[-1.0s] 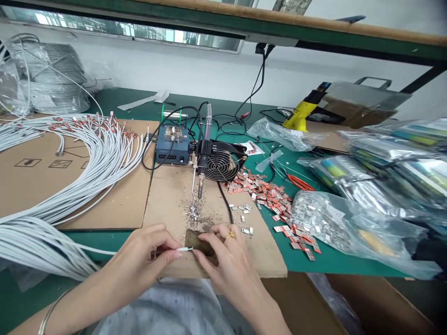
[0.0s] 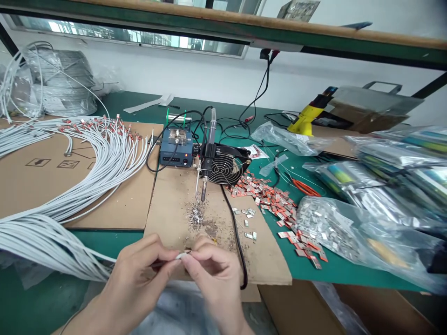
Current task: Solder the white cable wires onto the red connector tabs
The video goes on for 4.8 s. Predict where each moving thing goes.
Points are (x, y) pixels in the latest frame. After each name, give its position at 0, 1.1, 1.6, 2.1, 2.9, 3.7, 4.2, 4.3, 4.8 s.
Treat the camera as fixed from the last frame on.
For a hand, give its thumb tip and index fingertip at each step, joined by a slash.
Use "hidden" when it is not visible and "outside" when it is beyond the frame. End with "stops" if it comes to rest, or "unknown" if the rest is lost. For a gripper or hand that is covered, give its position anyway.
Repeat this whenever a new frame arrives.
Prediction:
white cable with stripped end: (180, 256) hidden hidden (182, 207) stops
right hand: (182, 253)/(187, 269) (199, 265)/(197, 258) (286, 232)/(283, 233) (274, 221)/(272, 223) (204, 207)/(202, 210) (205, 206)/(203, 207) stops

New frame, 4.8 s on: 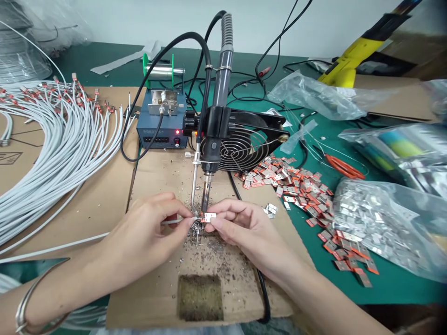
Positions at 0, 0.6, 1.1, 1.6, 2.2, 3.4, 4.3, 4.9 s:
white cable with stripped end: (171, 221) (171, 221) (172, 223) (158, 214) (153, 207) hidden hidden hidden
red and silver connector tab: (208, 218) (207, 217) (208, 218) (209, 223) (209, 227) (232, 256) stops
left hand: (189, 219)/(194, 227) (189, 221)/(192, 229) (189, 221)/(194, 229) (181, 218)/(170, 237) (175, 210)/(164, 233) (154, 162)/(154, 153) (184, 157)/(172, 169) (182, 154)/(175, 166)
right hand: (208, 220)/(205, 215) (206, 219)/(204, 214) (208, 220)/(205, 217) (204, 225)/(205, 225) (206, 230)/(209, 229) (239, 256)/(225, 242) (284, 252)/(273, 247) (307, 251)/(294, 245)

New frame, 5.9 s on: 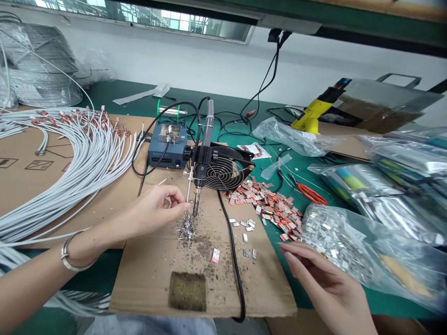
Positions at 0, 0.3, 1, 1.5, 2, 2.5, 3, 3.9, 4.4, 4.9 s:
white cable with stripped end: (161, 183) (161, 183) (161, 183) (161, 183) (161, 183) (161, 183) (161, 183) (161, 183) (161, 183) (150, 191)
left hand: (190, 205)/(181, 214) (191, 206)/(182, 213) (191, 206)/(183, 213) (190, 207)/(185, 212) (190, 205)/(184, 211) (189, 205)/(186, 211) (189, 205)/(187, 211) (189, 205)/(187, 210) (188, 204)/(185, 210) (148, 191)/(136, 199)
right hand: (283, 253)/(278, 249) (282, 253)/(276, 249) (281, 254)/(274, 250) (278, 253)/(271, 249) (207, 182)/(198, 179) (186, 172)/(186, 178) (187, 171)/(193, 181) (190, 168)/(192, 176) (186, 172)/(191, 168) (257, 243)/(249, 231)

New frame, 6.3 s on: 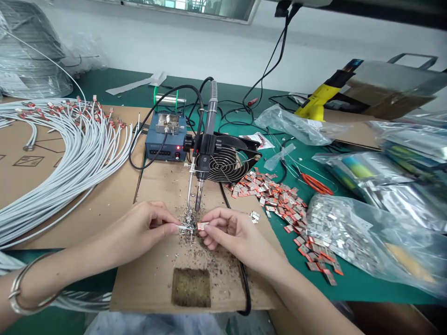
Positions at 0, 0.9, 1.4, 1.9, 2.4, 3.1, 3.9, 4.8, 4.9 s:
white cable with stripped end: (171, 226) (174, 215) (173, 213) (175, 215) (174, 214) (174, 214) (174, 216) stops
red and silver connector tab: (203, 226) (200, 215) (201, 214) (202, 214) (202, 213) (201, 214) stops
left hand: (178, 225)/(181, 232) (185, 216)/(187, 224) (185, 216)/(187, 224) (185, 217)/(188, 224) (184, 217)/(189, 224) (183, 217)/(186, 223) (183, 217)/(186, 225) stops
right hand: (198, 227)/(201, 224) (197, 216)/(198, 216) stops

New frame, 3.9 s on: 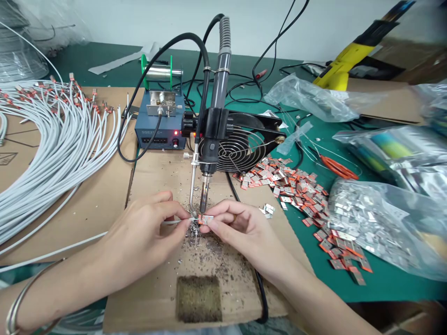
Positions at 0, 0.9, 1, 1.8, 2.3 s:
white cable with stripped end: (171, 222) (170, 226) (171, 225) (170, 224) (167, 275)
red and silver connector tab: (206, 220) (206, 221) (206, 221) (207, 222) (213, 267)
left hand: (184, 219)/(188, 227) (185, 224)/(190, 230) (185, 224)/(190, 230) (186, 223)/(191, 230) (183, 264)/(188, 278)
right hand: (203, 221)/(204, 218) (204, 221)/(205, 218) (204, 221)/(205, 218) (203, 222)/(205, 220) (206, 261)/(212, 264)

